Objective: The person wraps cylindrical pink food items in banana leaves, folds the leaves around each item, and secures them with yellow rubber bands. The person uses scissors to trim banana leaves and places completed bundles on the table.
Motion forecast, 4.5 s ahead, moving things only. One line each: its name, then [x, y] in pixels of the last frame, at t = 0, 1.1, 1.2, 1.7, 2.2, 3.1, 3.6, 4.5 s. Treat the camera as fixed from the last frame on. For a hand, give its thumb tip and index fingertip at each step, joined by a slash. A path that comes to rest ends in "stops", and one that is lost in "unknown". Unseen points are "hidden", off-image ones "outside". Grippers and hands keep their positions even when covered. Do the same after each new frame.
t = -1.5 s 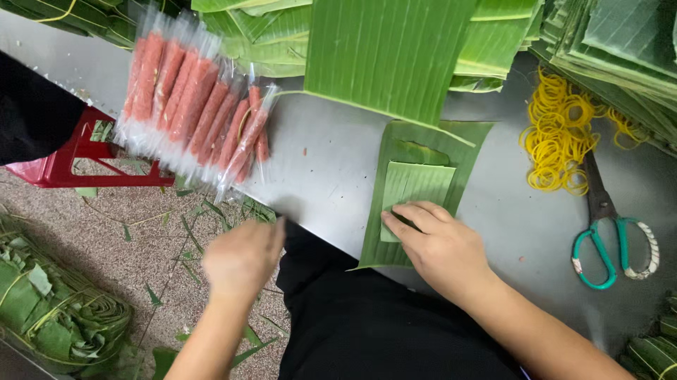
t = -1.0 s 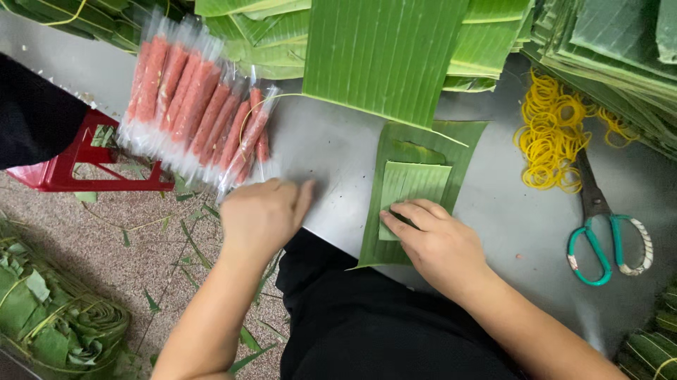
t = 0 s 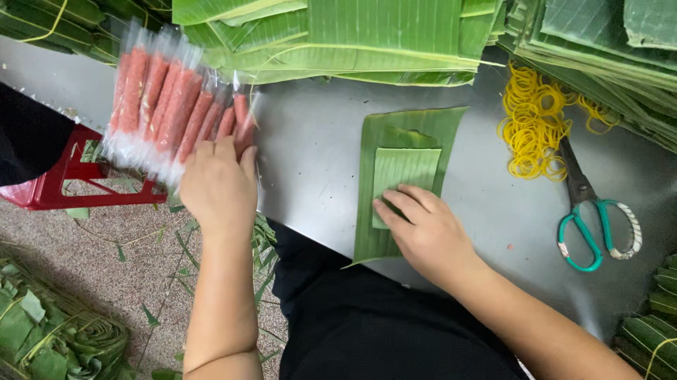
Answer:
plastic-wrapped pink sausage: [242, 135] [403, 207] [398, 207] hidden hidden hidden hidden hidden
small pale banana leaf pieces: [406, 172] [406, 172] [409, 178] [413, 169] [409, 165] [393, 202] [391, 199] [390, 196]
banana leaf wrapper bundle: [410, 164] [410, 164] [410, 164] [410, 164] [408, 194] [407, 171] [406, 169] [398, 164]
left hand: [253, 149]/[229, 136] [389, 210]/[381, 203] [386, 228]/[381, 205] [400, 209]/[404, 188] [380, 264]/[387, 243] [380, 258]/[402, 224] [380, 255]/[399, 223] [386, 236]/[388, 217]
right hand: [395, 225]/[377, 200] [418, 220]/[422, 211] [415, 234]/[417, 212] [420, 212]/[419, 194] [425, 190]/[421, 169] [422, 338]/[404, 303] [429, 356]/[408, 330] [408, 239]/[406, 214]

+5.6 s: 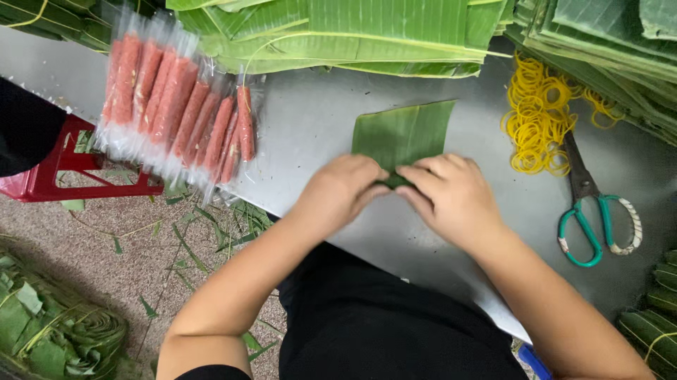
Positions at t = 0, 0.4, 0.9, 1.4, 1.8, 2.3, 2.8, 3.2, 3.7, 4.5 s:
banana leaf wrapper bundle: [400, 142] [400, 136] [383, 140] [387, 209] [407, 230] [405, 252] [404, 238] [412, 223] [417, 235] [395, 235]
left hand: [387, 192]/[382, 175] [390, 176]/[392, 152] [391, 152]/[377, 121] [391, 219]/[394, 194] [391, 280]/[395, 172] [392, 256]/[425, 213] [396, 242]/[417, 214] [392, 241]/[420, 191] [421, 273]/[411, 199] [386, 286]/[408, 190]
right hand: [400, 193]/[401, 171] [407, 176]/[405, 151] [410, 159]/[407, 123] [402, 252]/[394, 206] [410, 265]/[407, 209] [396, 260]/[391, 234] [389, 254]/[388, 223] [426, 206]/[414, 199] [440, 183]/[441, 174] [443, 182]/[430, 194]

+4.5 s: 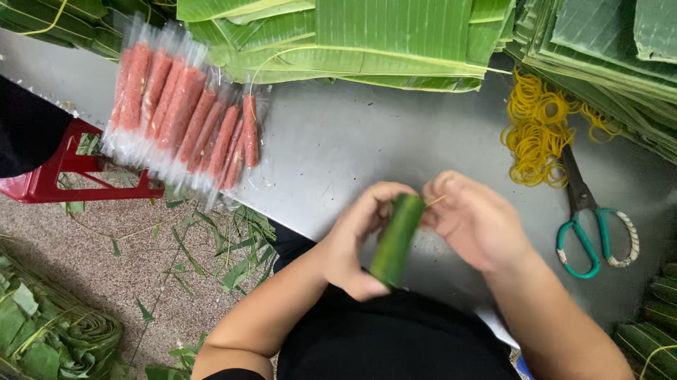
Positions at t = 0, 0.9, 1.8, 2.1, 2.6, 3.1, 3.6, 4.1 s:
banana leaf wrapper bundle: [397, 240] [359, 203] [398, 251] [358, 215] [273, 127] [273, 137] stops
yellow rubber band: [435, 201] [380, 202] [420, 242] [363, 215] [320, 178] [274, 137] stops
dark green banana leaf sheet: [601, 26] [601, 26] [601, 26] [601, 26] [636, 33] [464, 96] [457, 94] [560, 91]
left hand: [387, 290]/[409, 195] [393, 223]/[324, 164] [378, 287]/[413, 205] [353, 251]/[359, 176] [281, 178]/[269, 118] [348, 143]/[357, 126] [329, 142]/[357, 138] [177, 10]/[190, 33]
right hand: [444, 187]/[431, 199] [471, 225]/[415, 188] [428, 214]/[412, 225] [498, 157]/[503, 150] [594, 102]/[587, 96] [419, 212]/[409, 210] [483, 159]/[485, 130] [584, 140]/[551, 121]

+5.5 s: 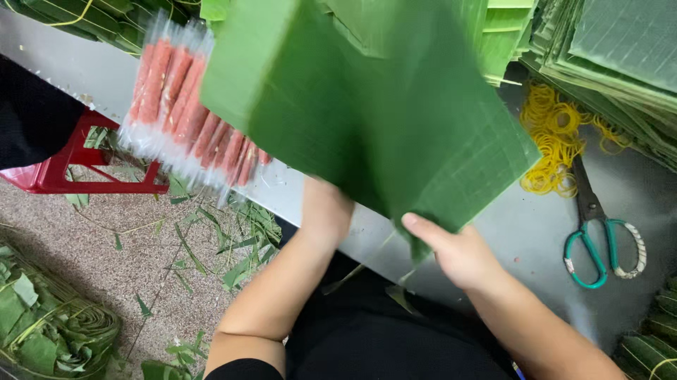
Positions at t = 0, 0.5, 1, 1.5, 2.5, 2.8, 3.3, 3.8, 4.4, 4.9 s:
dark green banana leaf sheet: [370, 116] [363, 132] [182, 150] [179, 152] [325, 152] [315, 158] [258, 184] [274, 184] [274, 184] [315, 175]
teal-handled scissors: [593, 222] [593, 222] hidden hidden [594, 227] [596, 237] [596, 252] [480, 237] [460, 234] [403, 241]
left hand: [317, 155]/[334, 131] [334, 153]/[337, 131] [169, 117]/[187, 112] [213, 151]/[248, 166] [320, 166]/[318, 149] [303, 176]/[317, 165] [323, 203]/[311, 176] [299, 199]/[291, 179] [302, 198]/[293, 178] [319, 206]/[328, 202]
right hand: [410, 221]/[402, 214] [445, 207]/[424, 180] [664, 168]/[646, 188] outside [589, 259]/[630, 240] [586, 273]/[617, 262] [556, 277]/[606, 261] [508, 265]/[453, 253] [504, 238]/[423, 265] [406, 265]/[381, 261]

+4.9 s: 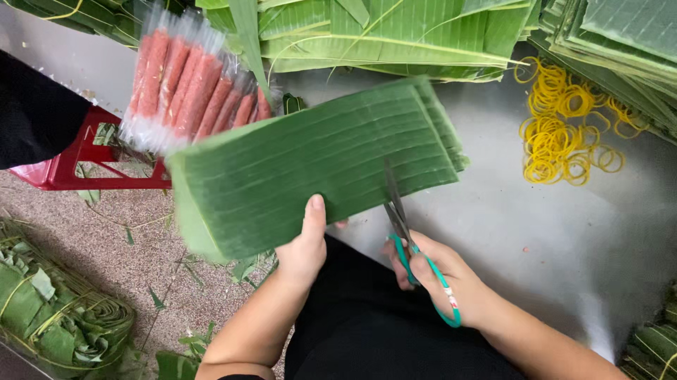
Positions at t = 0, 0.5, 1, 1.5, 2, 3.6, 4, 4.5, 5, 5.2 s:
dark green banana leaf sheet: [312, 167] [318, 181] [320, 205] [216, 160] [243, 123] [391, 166] stops
teal-handled scissors: [404, 234] [417, 224] [432, 215] [565, 141] stops
banana leaf offcuts: hidden hidden [439, 168] [439, 168] [288, 294] hidden hidden hidden hidden hidden
tapered banana leaf strips: hidden hidden hidden hidden hidden hidden [312, 155] [99, 181] [19, 173] [103, 150]
left hand: [318, 199]/[327, 195] [340, 207]/[345, 223] [357, 225]/[353, 208] [269, 200]/[251, 177] [259, 198]/[253, 177] [383, 198]/[364, 153] [324, 138]/[355, 130] [117, 159]/[151, 169] [56, 170]/[53, 147] [191, 157]/[193, 135]
right hand: [409, 257]/[384, 253] [415, 240]/[397, 249] [427, 227]/[411, 247] [557, 179]/[595, 163] [355, 256]/[345, 234] unknown

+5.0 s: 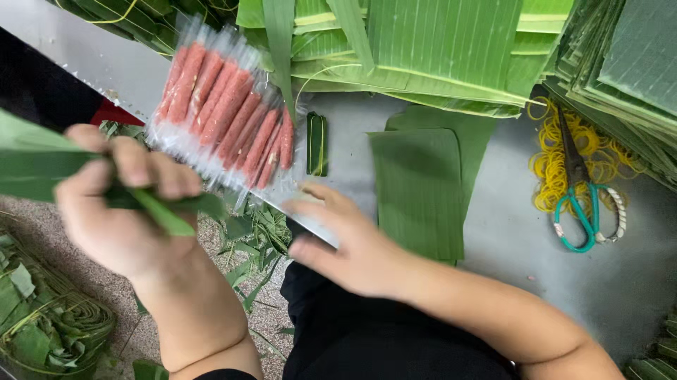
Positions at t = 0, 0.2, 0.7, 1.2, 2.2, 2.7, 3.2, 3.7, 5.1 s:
bright green banana leaf sheet: [442, 40] [442, 40] [442, 40] [442, 40] [436, 48] [445, 91] [445, 98] [498, 40] [489, 48]
tapered banana leaf strips: [64, 169] [143, 154] [68, 89] [290, 25] [355, 152] [337, 126] [317, 137] [306, 149] [418, 256]
short narrow banana leaf strip: [353, 32] [353, 32] [353, 32] [337, 30] hidden hidden hidden hidden hidden
left hand: [96, 169]/[100, 148] [223, 168]/[228, 147] [84, 70]/[136, 82] [287, 44]/[266, 29] [361, 185]/[346, 152] [341, 151]/[357, 137] [309, 143]/[309, 117] [327, 202]/[319, 187] [431, 273]/[433, 245]
right hand: [334, 209]/[329, 176] [316, 223]/[305, 180] [306, 292]/[298, 284] [340, 61]/[362, 5] [442, 105]/[456, 70] [424, 178]/[427, 160] [458, 179]/[447, 191] [514, 50]/[455, 65] [454, 259]/[446, 244]

